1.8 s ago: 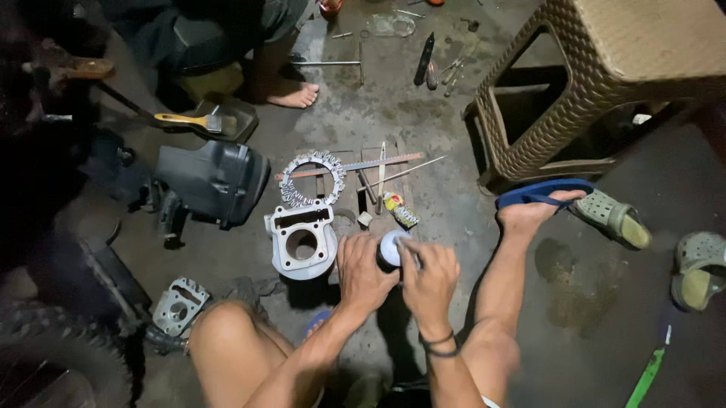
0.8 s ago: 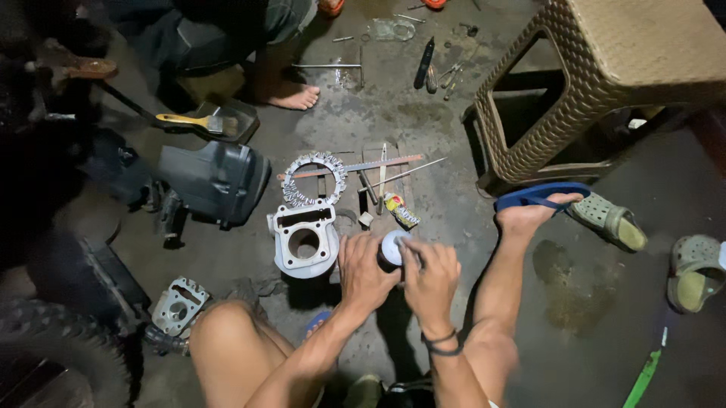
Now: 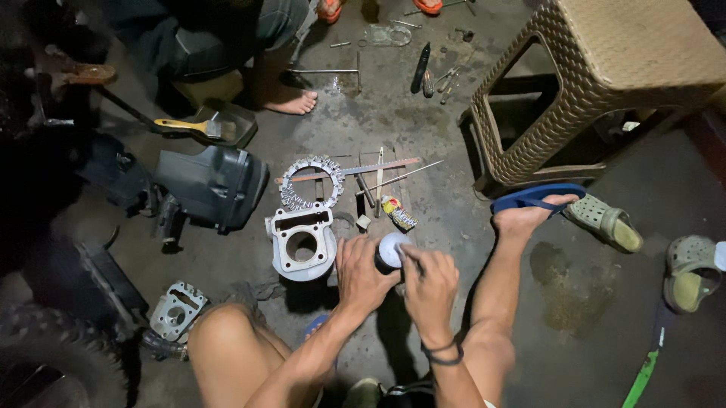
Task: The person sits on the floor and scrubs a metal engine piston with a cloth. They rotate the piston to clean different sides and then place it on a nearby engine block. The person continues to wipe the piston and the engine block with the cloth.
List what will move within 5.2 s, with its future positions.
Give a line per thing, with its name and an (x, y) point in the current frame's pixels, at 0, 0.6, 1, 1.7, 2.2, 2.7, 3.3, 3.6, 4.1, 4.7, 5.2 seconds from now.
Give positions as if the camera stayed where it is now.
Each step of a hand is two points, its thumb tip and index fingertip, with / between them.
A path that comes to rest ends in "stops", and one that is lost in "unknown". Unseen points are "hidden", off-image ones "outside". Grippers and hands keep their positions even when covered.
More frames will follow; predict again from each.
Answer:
small crumpled grey cloth: (414, 264) (414, 267) (420, 264) (420, 272) (413, 272) (410, 252) (410, 245) (409, 258) (410, 261) (409, 237) (410, 259)
right hand: (406, 257)/(402, 247) (406, 261)/(401, 254) (411, 258)/(409, 252) (412, 265)/(409, 260) (405, 269)/(401, 260) (403, 248)/(399, 240) (401, 239)/(400, 236) (401, 254)/(401, 247) (402, 259)/(399, 251) (396, 233)/(398, 228) (402, 255)/(400, 248)

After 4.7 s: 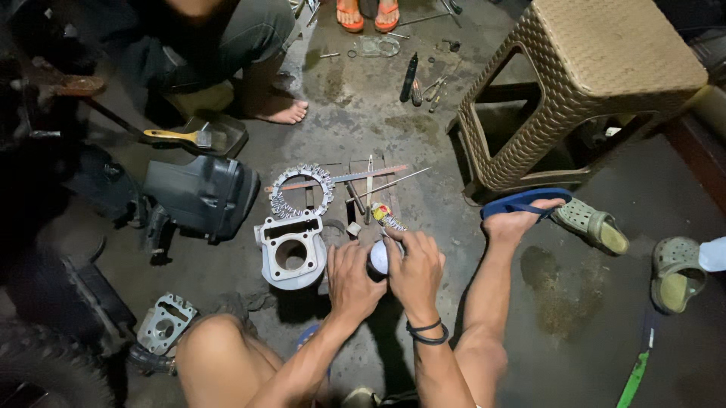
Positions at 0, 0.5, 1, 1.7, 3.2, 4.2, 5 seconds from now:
small crumpled grey cloth: (397, 244) (399, 265) (399, 266) (399, 265) (400, 265) stops
right hand: (385, 240)/(386, 235) (391, 261)/(389, 254) (392, 262)/(389, 254) (392, 261)/(389, 253) (392, 261)/(389, 253) (392, 260)/(389, 253) (394, 268)/(391, 258)

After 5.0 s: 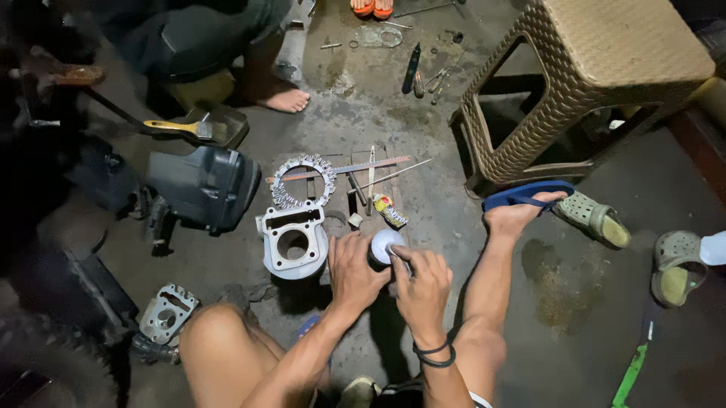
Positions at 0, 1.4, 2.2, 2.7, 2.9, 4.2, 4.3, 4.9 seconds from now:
small crumpled grey cloth: (403, 262) (399, 263) (395, 243) (396, 236) (404, 266) (406, 251) (406, 262) (407, 233)
right hand: (396, 259)/(392, 249) (392, 262)/(390, 252) (386, 240)/(385, 234) (388, 232)/(389, 229) (395, 258)/(394, 249) (399, 245)/(398, 240) (399, 260)/(397, 252) (400, 227)/(400, 224)

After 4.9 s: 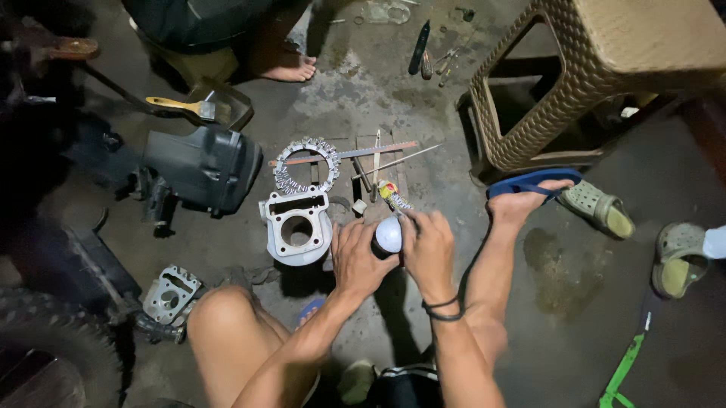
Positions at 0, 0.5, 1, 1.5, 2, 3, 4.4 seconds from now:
small crumpled grey cloth: (412, 223) (417, 233) (418, 245) (422, 247) (407, 223) (394, 232) (421, 259)
right hand: (405, 217)/(405, 214) (410, 226)/(408, 223) (415, 242)/(411, 234) (417, 241)/(415, 236) (400, 219)/(399, 216) (387, 229)/(389, 225) (422, 264)/(421, 258)

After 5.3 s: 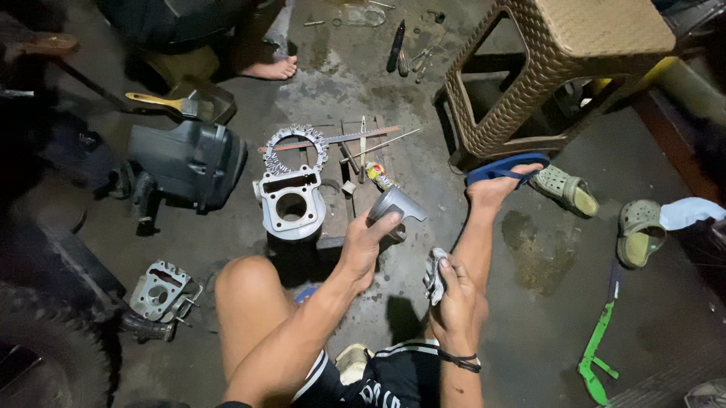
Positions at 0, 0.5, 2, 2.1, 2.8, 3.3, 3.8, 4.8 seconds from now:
silver metal engine piston: (395, 211) (406, 222) (411, 229) (411, 230) (415, 229) (437, 251) (425, 234) (423, 242)
small crumpled grey cloth: (436, 275) (469, 285) (430, 243) (432, 248) (445, 246) (469, 241) (461, 252) (461, 247)
left hand: (399, 216)/(396, 216) (399, 229)/(409, 214) (415, 246)/(418, 223) (415, 242)/(418, 226) (416, 234)/(419, 230) (443, 263)/(444, 246) (433, 241)/(430, 233) (425, 256)/(429, 231)
right hand: (442, 262)/(440, 259) (487, 271)/(486, 267) (435, 250)/(428, 240) (439, 256)/(430, 246) (448, 252)/(442, 245) (471, 240)/(462, 236) (457, 251)/(456, 245) (457, 248)/(451, 242)

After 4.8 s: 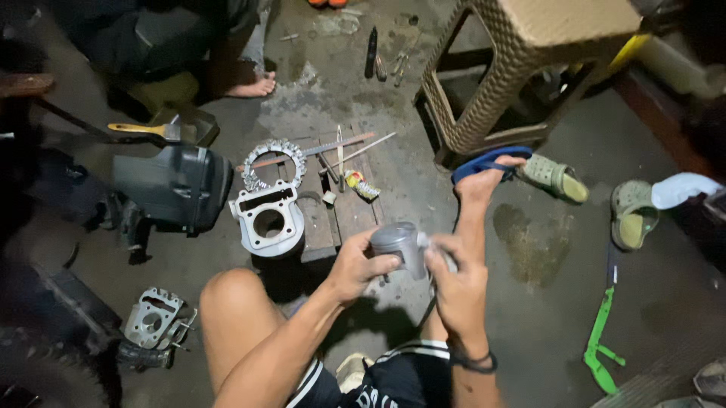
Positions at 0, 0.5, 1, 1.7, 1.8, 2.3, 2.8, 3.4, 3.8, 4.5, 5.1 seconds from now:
silver metal engine piston: (398, 247) (387, 265) (399, 278) (410, 289) (415, 300) (408, 290) (408, 293) (406, 283) (396, 275) (393, 271) (369, 237)
small crumpled grey cloth: (436, 249) (450, 281) (430, 297) (438, 299) (445, 281) (443, 286) (441, 281) (430, 292) (426, 286) (422, 279) (419, 258)
left hand: (399, 262)/(404, 236) (378, 267)/(378, 257) (387, 270)/(397, 272) (402, 283)/(406, 283) (403, 287)/(413, 291) (402, 283)/(406, 274) (399, 281)/(410, 279) (393, 282)/(404, 269) (393, 280)/(393, 254) (404, 279)/(388, 249) (360, 257)/(375, 230)
right hand: (431, 250)/(425, 245) (456, 286)/(452, 280) (423, 292)/(418, 289) (439, 297)/(430, 292) (442, 274)/(436, 273) (438, 279)/(433, 279) (438, 277)/(432, 275) (429, 291)/(420, 288) (430, 290)/(423, 281) (429, 279)/(421, 275) (427, 260)/(422, 256)

